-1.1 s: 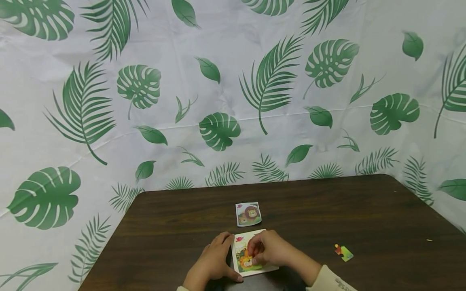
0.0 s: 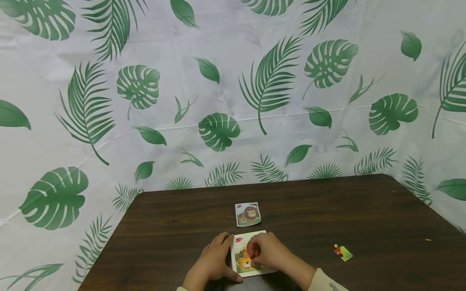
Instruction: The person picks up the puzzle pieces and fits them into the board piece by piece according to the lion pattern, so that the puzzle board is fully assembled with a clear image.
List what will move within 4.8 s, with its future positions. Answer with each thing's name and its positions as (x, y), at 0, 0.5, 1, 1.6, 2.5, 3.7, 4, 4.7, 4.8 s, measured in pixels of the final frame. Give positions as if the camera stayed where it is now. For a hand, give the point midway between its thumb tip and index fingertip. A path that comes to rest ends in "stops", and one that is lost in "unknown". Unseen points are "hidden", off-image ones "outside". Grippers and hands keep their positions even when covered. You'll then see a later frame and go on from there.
green, yellow and red puzzle piece: (344, 253) (344, 253) (344, 253) (344, 253) (344, 253) (340, 248) (337, 246) (301, 249) (297, 250)
right hand: (254, 261) (255, 261) (254, 261) (291, 234) (335, 244) (343, 252) (337, 250) (299, 244) (295, 245)

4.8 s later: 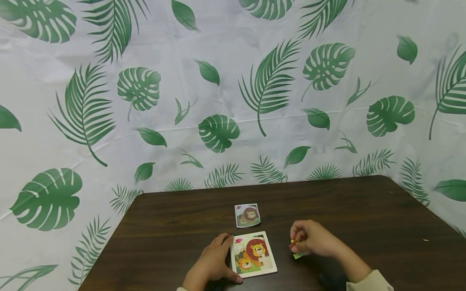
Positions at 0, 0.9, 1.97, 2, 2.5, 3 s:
green, yellow and red puzzle piece: (296, 250) (270, 256) (266, 260) stops
right hand: (294, 245) (270, 250) (262, 255) (262, 255) (264, 256) (267, 258)

